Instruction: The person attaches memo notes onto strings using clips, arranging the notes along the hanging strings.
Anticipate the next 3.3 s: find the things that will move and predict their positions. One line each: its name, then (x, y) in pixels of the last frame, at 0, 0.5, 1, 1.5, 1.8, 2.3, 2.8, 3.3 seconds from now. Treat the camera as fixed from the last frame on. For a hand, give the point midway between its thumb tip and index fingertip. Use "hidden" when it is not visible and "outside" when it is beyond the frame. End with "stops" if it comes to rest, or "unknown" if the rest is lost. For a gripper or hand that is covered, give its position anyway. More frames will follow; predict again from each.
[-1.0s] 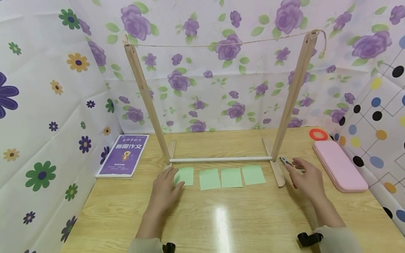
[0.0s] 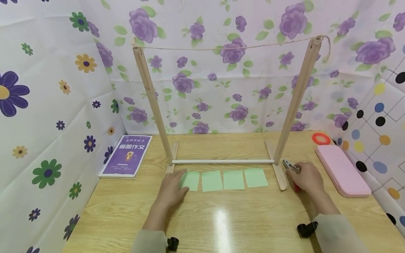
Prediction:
green memo note: (190, 181) (188, 180) (186, 168) (179, 150) (175, 134) (170, 110) (165, 92) (162, 83)
gray clothespin: (290, 166) (295, 163) (288, 161) (263, 155) (249, 140) (220, 106) (184, 51) (157, 40)
left hand: (186, 177) (180, 177) (176, 168) (170, 154) (166, 139) (159, 117) (153, 102) (150, 92)
right hand: (285, 168) (293, 161) (286, 160) (265, 152) (251, 137) (224, 104) (191, 48) (159, 30)

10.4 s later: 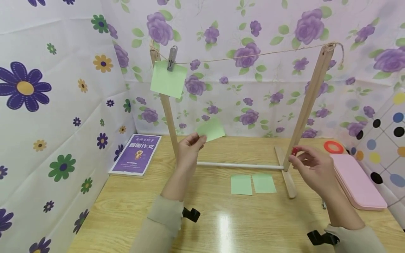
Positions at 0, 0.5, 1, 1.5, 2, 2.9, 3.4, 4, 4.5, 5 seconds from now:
green memo note: (211, 130) (211, 112) (206, 92) (205, 82) (210, 84) (211, 80) (214, 82) stops
red clothespin: (296, 151) (271, 129) (249, 79) (223, 49) (216, 49) (213, 61) (216, 65) (213, 64) stops
left hand: (203, 135) (205, 119) (203, 104) (201, 95) (197, 91) (197, 90) (200, 91) (199, 92) (199, 92) (203, 95)
right hand: (286, 154) (265, 130) (244, 81) (220, 46) (211, 42) (206, 51) (210, 55) (207, 60) (206, 50) (251, 67)

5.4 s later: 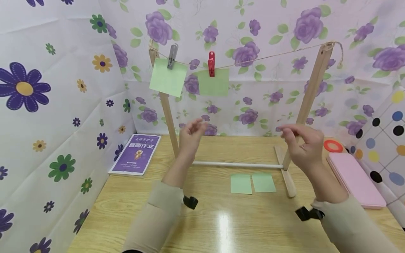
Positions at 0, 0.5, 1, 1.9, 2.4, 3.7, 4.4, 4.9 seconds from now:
green memo note: (241, 183) (241, 183) (241, 184) (239, 194) (248, 210) (238, 161) (247, 130) (257, 114)
gray clothespin: (323, 201) (323, 201) (323, 201) (322, 198) (321, 196) (322, 175) (315, 148) (303, 107)
left hand: (204, 122) (225, 167) (234, 182) (229, 178) (242, 201) (229, 161) (234, 133) (241, 119)
right hand: (279, 129) (297, 170) (312, 186) (307, 194) (306, 191) (308, 171) (299, 144) (290, 105)

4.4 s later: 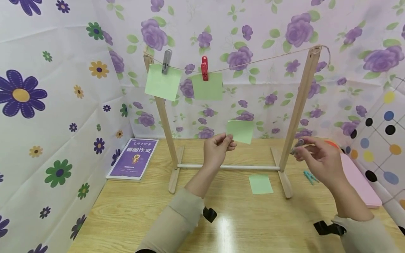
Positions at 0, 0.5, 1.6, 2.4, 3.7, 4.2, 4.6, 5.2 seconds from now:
green memo note: (240, 131) (249, 116) (247, 93) (248, 91) (247, 90) (247, 87) (248, 83) (248, 83)
gray clothespin: (297, 147) (283, 108) (254, 57) (252, 65) (248, 71) (246, 68) stops
left hand: (230, 135) (236, 121) (234, 102) (234, 101) (233, 101) (235, 100) (238, 104) (237, 166)
right hand: (293, 145) (282, 106) (251, 45) (247, 54) (244, 64) (243, 54) (270, 57) (307, 148)

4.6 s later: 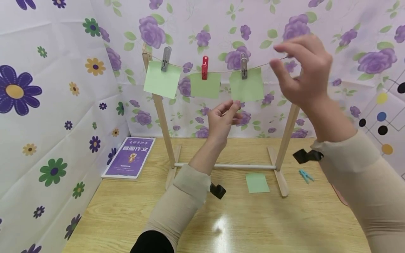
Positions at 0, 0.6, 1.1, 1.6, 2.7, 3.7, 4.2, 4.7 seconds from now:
green memo note: (258, 183) (258, 183) (258, 182) (251, 184) (261, 145) (283, 103) (289, 94) (287, 93)
light blue clothespin: (306, 176) (306, 176) (307, 175) (308, 177) (313, 160) (335, 100) (318, 52) (296, 51)
left hand: (236, 103) (235, 165) (245, 175) (240, 181) (248, 150) (267, 115) (271, 107) (270, 105)
right hand: (270, 57) (303, 147) (302, 175) (305, 180) (314, 158) (336, 101) (322, 48) (298, 45)

